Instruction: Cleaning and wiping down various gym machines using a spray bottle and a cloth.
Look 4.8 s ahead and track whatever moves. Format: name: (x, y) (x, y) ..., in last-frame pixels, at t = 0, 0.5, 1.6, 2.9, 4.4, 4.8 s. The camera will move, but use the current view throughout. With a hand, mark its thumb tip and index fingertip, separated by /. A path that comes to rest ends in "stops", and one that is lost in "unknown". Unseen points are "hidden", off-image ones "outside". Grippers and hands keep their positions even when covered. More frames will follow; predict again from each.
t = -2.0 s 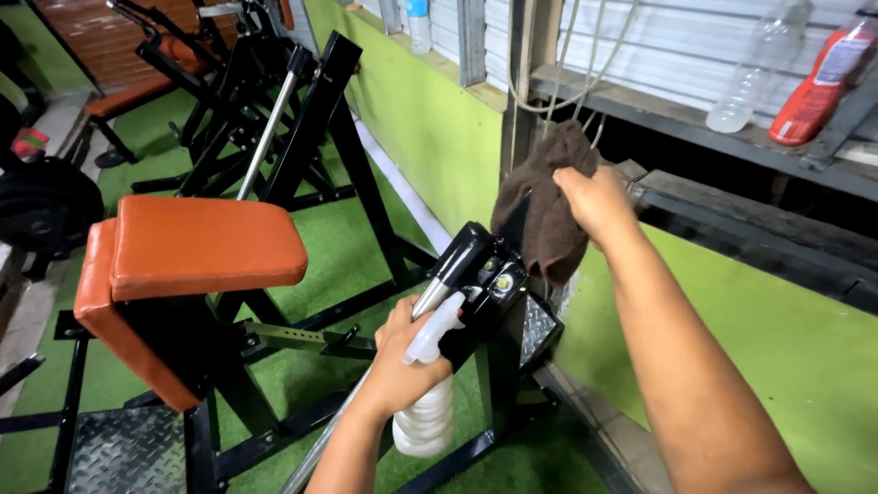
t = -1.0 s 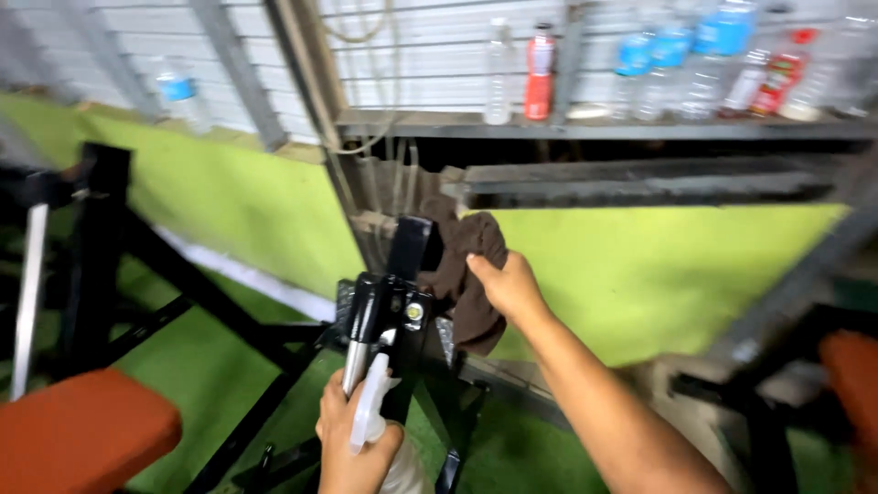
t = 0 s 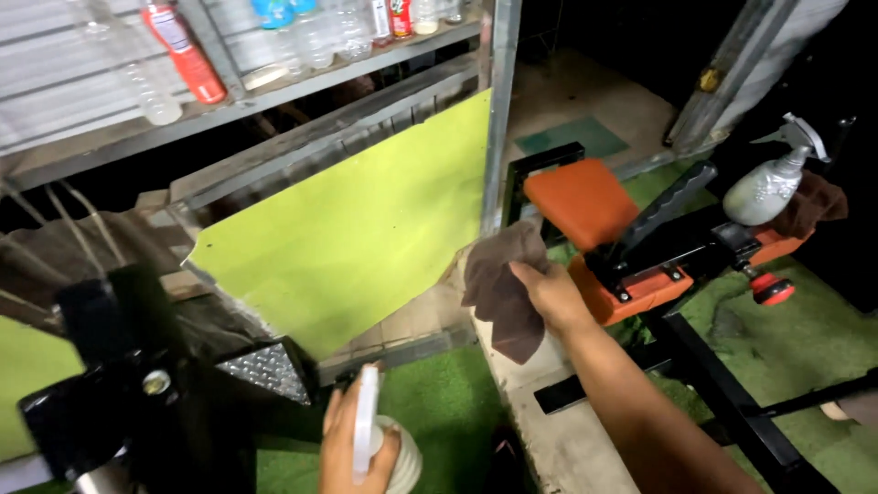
white spray bottle: (381, 442) (456, 353) outside outside outside outside
brown cloth: (505, 288) (538, 242) (384, 337) (143, 421) outside outside
left hand: (393, 436)/(369, 372) (465, 342)/(447, 288) outside/(164, 482) outside outside outside
right hand: (516, 263)/(509, 263) (550, 219)/(546, 212) (392, 312)/(378, 306) (189, 464)/(127, 445) outside outside

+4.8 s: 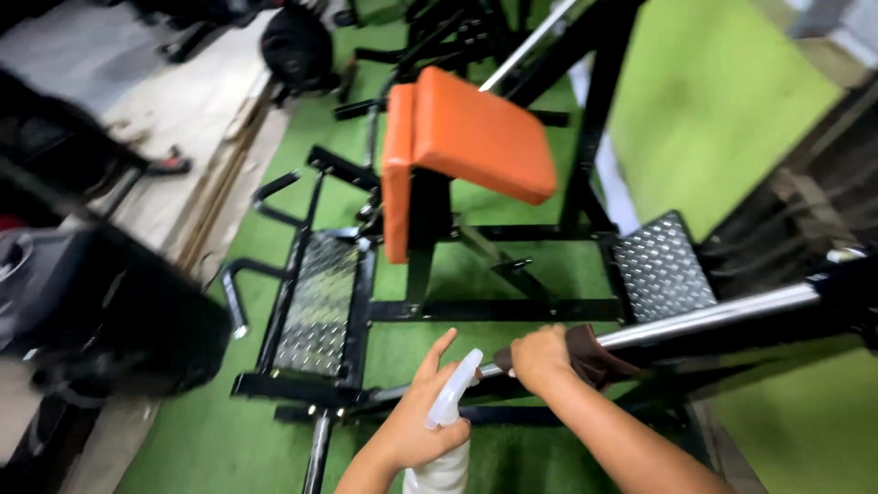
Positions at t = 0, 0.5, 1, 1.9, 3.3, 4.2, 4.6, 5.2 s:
white spray bottle: (443, 439) (385, 460) (251, 482) (161, 475) (197, 371) (233, 292) (234, 295) (221, 286)
brown cloth: (583, 354) (559, 360) (548, 355) (529, 362) (522, 368) (510, 369) (504, 366) (510, 372)
left hand: (461, 426)/(478, 377) (399, 434)/(392, 379) (264, 452)/(256, 399) (176, 446)/(168, 398) (207, 342)/(195, 307) (235, 273)/(217, 251) (237, 278)/(219, 255) (229, 269)/(209, 244)
right hand: (516, 372)/(528, 359) (493, 373)/(508, 363) (487, 376)/(503, 362) (470, 377)/(491, 362) (465, 382)/(488, 369) (470, 374)/(477, 373) (464, 376)/(474, 371) (472, 379)/(479, 377)

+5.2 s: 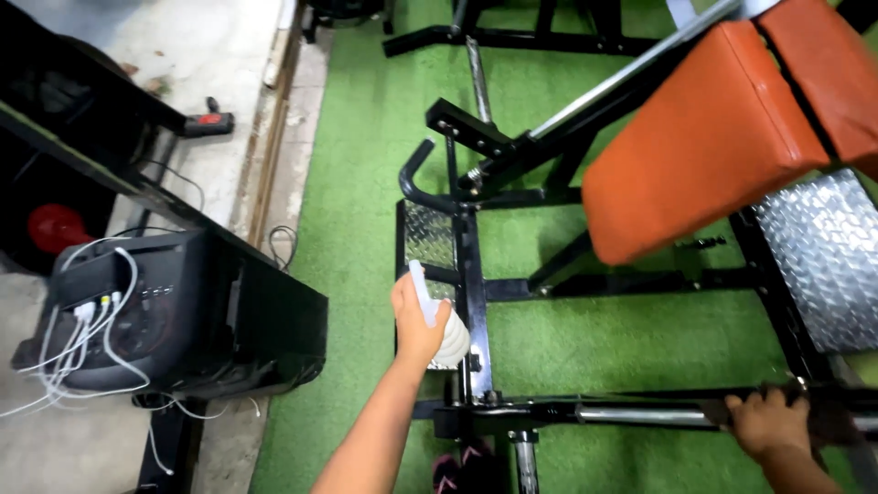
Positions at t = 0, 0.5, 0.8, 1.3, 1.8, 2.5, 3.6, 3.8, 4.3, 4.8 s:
white spray bottle: (442, 327) (426, 322) (392, 306) (305, 278) (254, 254) (279, 203) (328, 103) (322, 78) outside outside
brown cloth: (803, 409) (755, 402) (564, 364) (427, 289) (422, 280) (428, 281) (442, 270) (436, 214) (363, 34) outside
left hand: (445, 303)/(412, 271) (425, 294)/(394, 258) (389, 280)/(358, 245) (309, 256)/(282, 222) (262, 234)/(244, 196) (290, 184)/(277, 146) (342, 83)/(337, 45) (336, 60)/(332, 19) outside outside
right hand: (738, 413)/(735, 406) (688, 409)/(691, 395) (570, 342)/(575, 338) (410, 308)/(413, 270) (404, 294)/(435, 257) (425, 287)/(451, 266) (444, 270)/(451, 264) (435, 206)/(454, 181) (367, 23)/(382, 5) outside

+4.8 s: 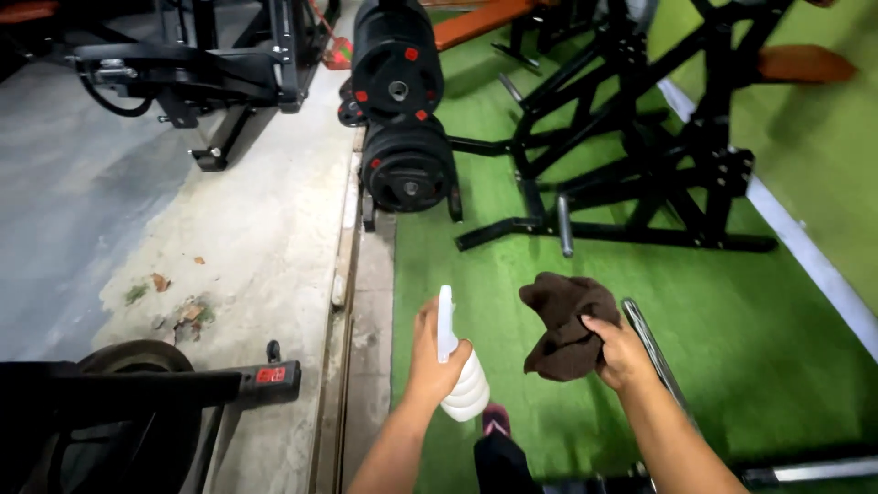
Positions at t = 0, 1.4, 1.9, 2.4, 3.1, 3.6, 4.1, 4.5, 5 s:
white spray bottle: (461, 368) (428, 123) (409, 93) (428, 48) outside outside outside outside outside
brown cloth: (567, 324) (480, 108) (476, 94) (492, 49) (445, 3) hidden hidden hidden (400, 13)
left hand: (461, 342)/(443, 298) (431, 104)/(422, 92) (410, 75)/(401, 65) (426, 34)/(412, 21) outside outside outside (398, 2)/outside outside
right hand: (586, 318)/(582, 299) (496, 89)/(486, 94) (487, 77)/(476, 84) (501, 32)/(492, 39) outside outside (376, 17)/(371, 10) (365, 2)/outside (406, 22)/(385, 3)

